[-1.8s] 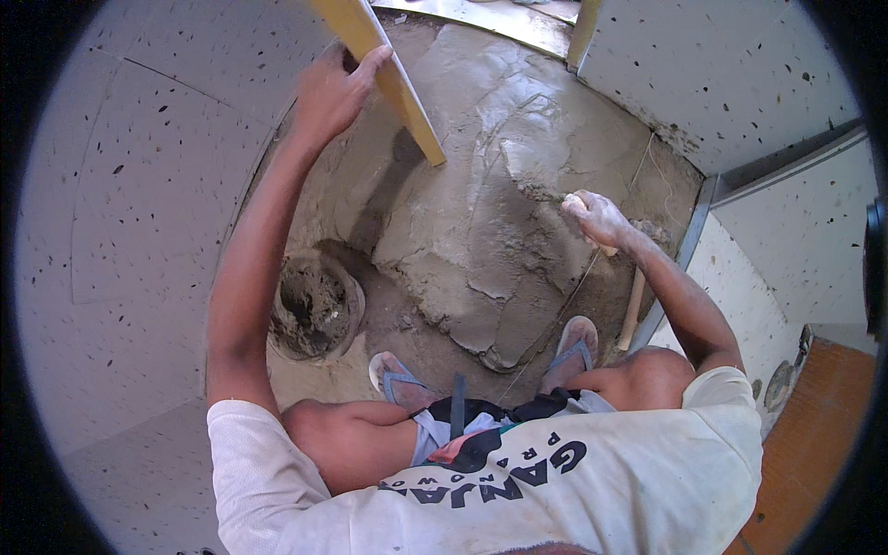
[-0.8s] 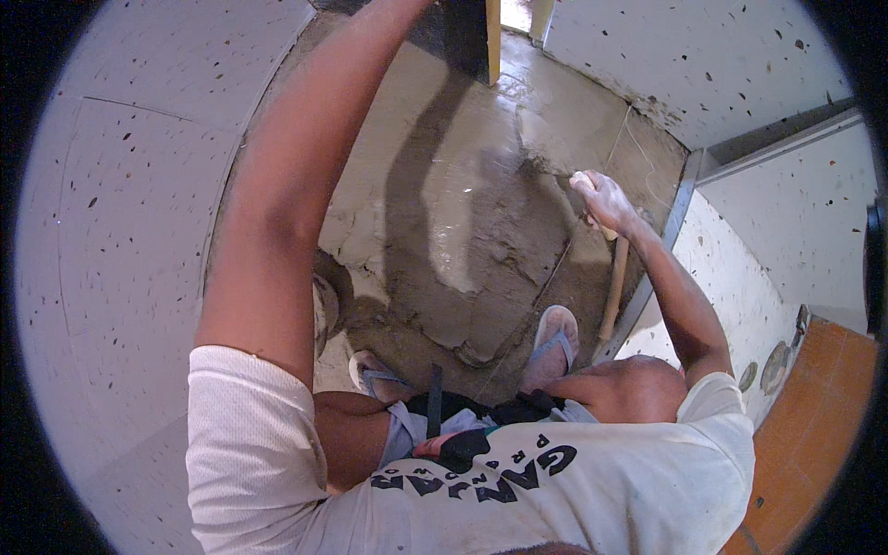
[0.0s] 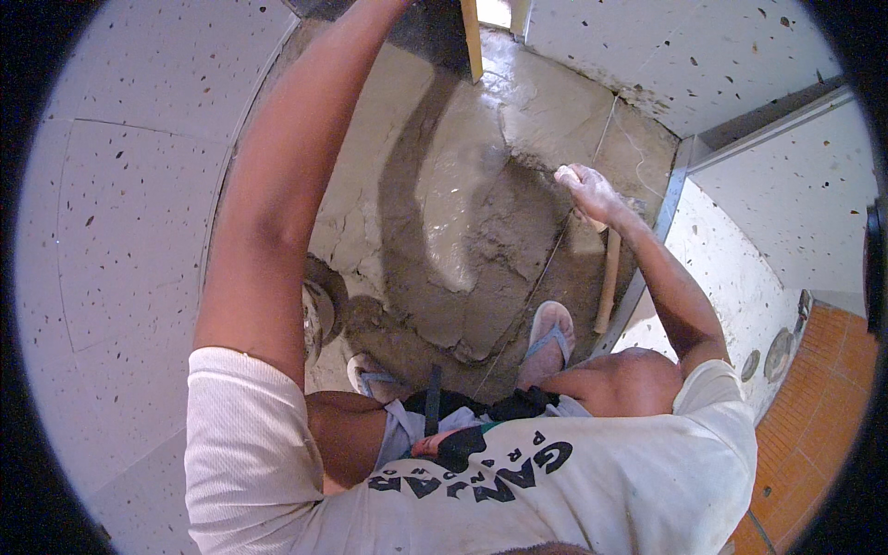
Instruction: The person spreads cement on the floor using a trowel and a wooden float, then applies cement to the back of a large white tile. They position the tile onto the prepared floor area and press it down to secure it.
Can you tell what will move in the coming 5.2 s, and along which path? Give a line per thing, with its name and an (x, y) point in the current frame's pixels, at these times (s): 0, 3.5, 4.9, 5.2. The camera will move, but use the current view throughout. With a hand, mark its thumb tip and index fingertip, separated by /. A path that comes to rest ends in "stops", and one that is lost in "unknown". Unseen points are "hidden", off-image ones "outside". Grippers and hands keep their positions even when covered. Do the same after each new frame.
steel trowel with wooden handle: (538, 158) (504, 151) (304, 303) (294, 331)
dark door with yellow edge: (437, 28) hidden (204, 237) (204, 237)
cement-coated pale mortar bucket: (316, 314) (316, 314) (290, 311) (284, 316)
right hand: (559, 176)/(565, 181) (534, 169)/(545, 166) (319, 298)/(321, 285) (314, 320)/(325, 313)

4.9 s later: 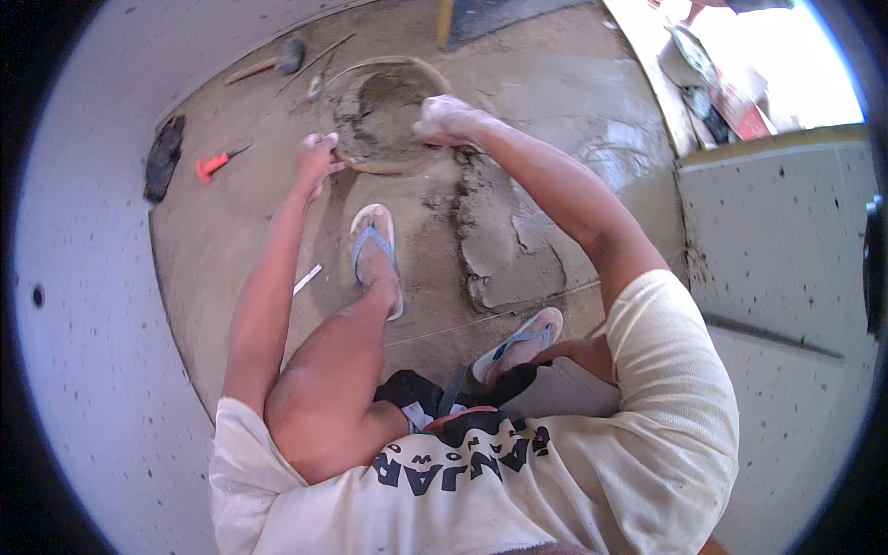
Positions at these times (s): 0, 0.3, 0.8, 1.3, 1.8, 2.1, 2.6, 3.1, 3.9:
steel trowel with wooden handle: (402, 125) (396, 132) (567, 184) (644, 253) (613, 240) (540, 167) (523, 141) (534, 148) (495, 169)
cement-coated pale mortar bucket: (386, 117) (375, 114) (381, 113) (381, 113) (381, 113) (381, 113) (373, 111) (330, 153) (334, 155)
left hand: (332, 134)/(332, 141) (316, 138)/(319, 141) (286, 154)/(289, 161) (301, 161)/(294, 164) (361, 168)/(347, 166) (356, 150)/(344, 155) (334, 145)/(336, 150) (277, 179)/(279, 186) (279, 183)/(281, 189)
right hand: (425, 136)/(431, 130) (425, 144)/(434, 150) (596, 229)/(589, 218) (656, 296)/(655, 282) (630, 285)/(627, 269) (573, 222)/(573, 195) (543, 190)/(553, 174) (536, 180)/(542, 186) (517, 180)/(532, 193)

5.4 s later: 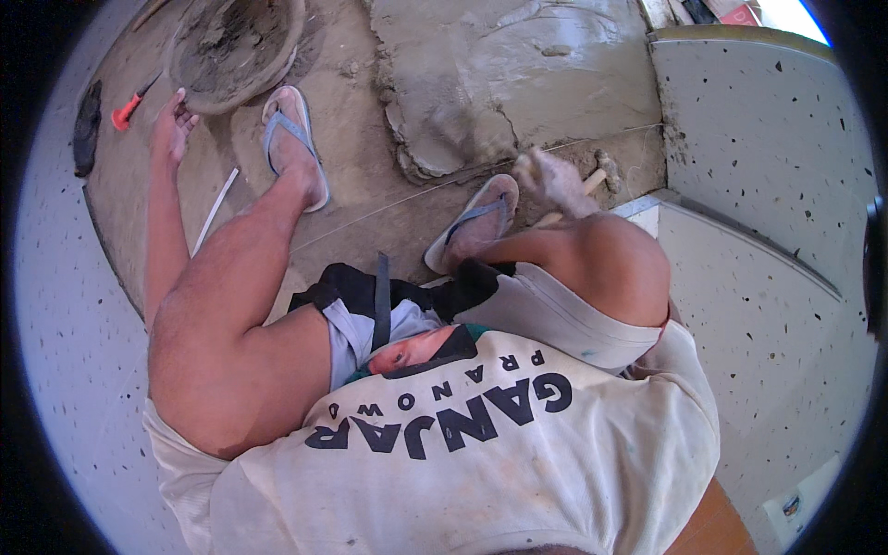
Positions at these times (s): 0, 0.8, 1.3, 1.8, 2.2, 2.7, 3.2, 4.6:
steel trowel with wooden handle: (502, 142) (552, 139) (612, 123) (617, 116) (613, 110) outside outside (335, 6)
orange mortar bucket with yellow handle: hidden hidden hidden hidden hidden hidden (336, 493) (239, 539)
left hand: (181, 95)/(186, 97) (193, 169)/(199, 170) (231, 237)/(236, 240) (238, 255)/(243, 258) (232, 233)/(239, 236) (243, 334)/(249, 325) (245, 374)/(242, 357) (217, 540)/(220, 535)
right hand: (517, 171)/(531, 161) (554, 172)/(569, 172) (615, 149)/(625, 154) (612, 133)/(606, 145) (607, 124)/(597, 136) (579, 22)/(587, 22) (348, 17)/outside (372, 51)/(354, 27)

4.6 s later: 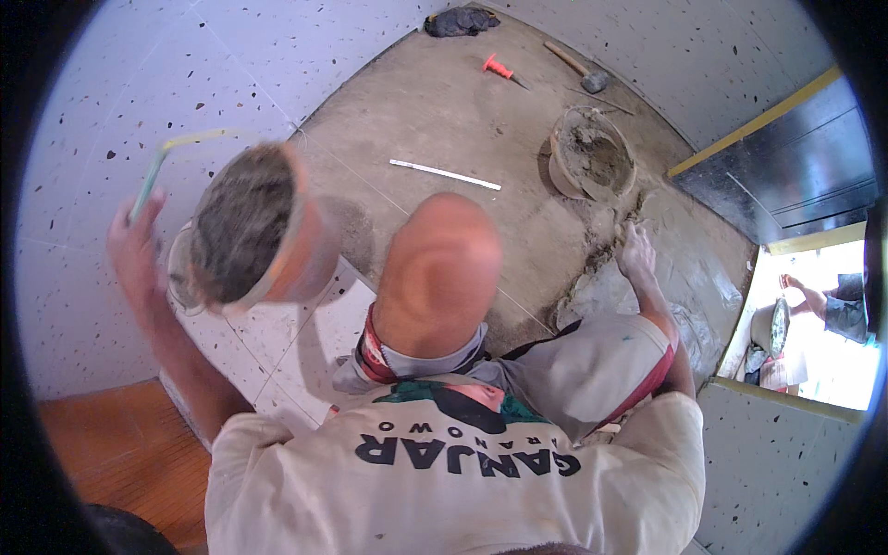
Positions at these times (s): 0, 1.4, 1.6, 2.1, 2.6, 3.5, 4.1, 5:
steel trowel with wooden handle: (635, 208) (497, 172) (494, 172) (494, 159) stops
orange mortar bucket with yellow handle: (261, 229) (483, 147) (489, 147) stops
large white speckled tile: (655, 553) (655, 553) (655, 553) (655, 553) (655, 553) outside outside (744, 520)
left hand: (162, 192)/(159, 200) (435, 118)/(431, 131) (438, 120)/(438, 127) (432, 112)/(427, 109) (692, 208)/(691, 194) (691, 526)/(717, 501) (701, 519)/(705, 506) (803, 368)/(798, 349)
right hand: (624, 245)/(630, 227) (531, 174)/(532, 174) (513, 182)/(515, 182) (650, 230)/(656, 216) outside outside outside unknown

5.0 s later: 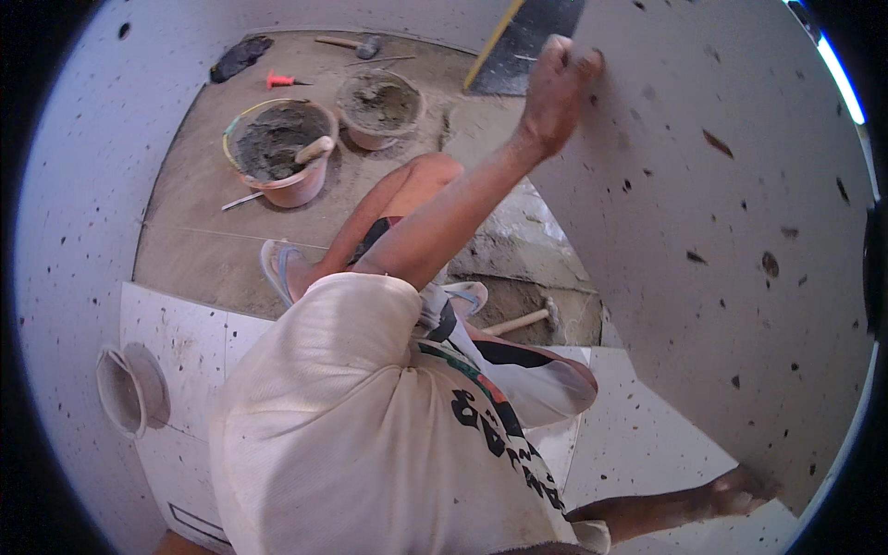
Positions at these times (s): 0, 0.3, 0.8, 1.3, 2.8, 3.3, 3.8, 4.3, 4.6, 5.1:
steel trowel with wooden handle: (297, 158) (297, 158) (297, 158) (297, 158) (297, 158) (297, 158) (297, 158) (297, 158) (302, 161) (298, 140)
large white speckled tile: (708, 222) (636, 103) (459, 26) (296, 191) (319, 231) (310, 253) (247, 240) (206, 309) (205, 306) (204, 318)
left hand: (592, 62)/(589, 68) outside (174, 23)/outside (98, 178)/(119, 159) (83, 272)/(119, 247) (87, 310)/(109, 310) (101, 374)/(108, 373) (121, 460)/(128, 449) (124, 462)/(131, 451) (130, 466)/(135, 455)
right hand: (784, 486)/(791, 471) (820, 380)/(827, 360) (769, 248)/(767, 214) (666, 172)/(622, 168) (471, 108)/(486, 112) (414, 98)/(429, 91) (312, 140)/(325, 119) (285, 164)/(287, 169) (312, 160)/(323, 151) (318, 126)/(326, 123)

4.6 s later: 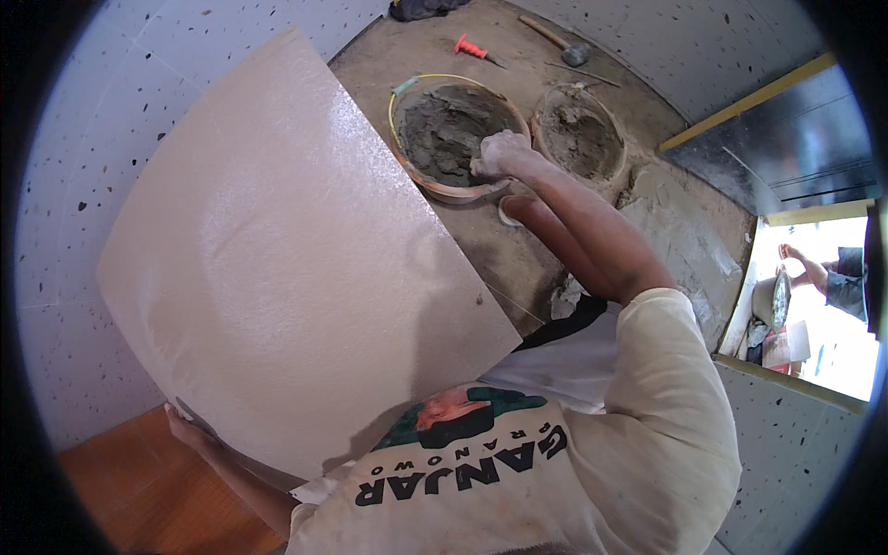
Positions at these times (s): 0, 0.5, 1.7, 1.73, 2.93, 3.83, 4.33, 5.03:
steel trowel with wooden handle: (465, 161) (468, 137) (478, 123) (477, 122) (390, 63) (233, 200) (229, 190) (217, 156)
large white speckled tile: (298, 264) (293, 273) (293, 273) (292, 272) (283, 279) (282, 284) (278, 283) (273, 282)
right hand: (478, 168)/(494, 159) (500, 132)/(510, 132) (514, 143)/(522, 133) (511, 145)/(519, 135) (468, 122)/(475, 94) (334, 183)/(298, 156) (337, 179)/(293, 159) (329, 174)/(286, 148)

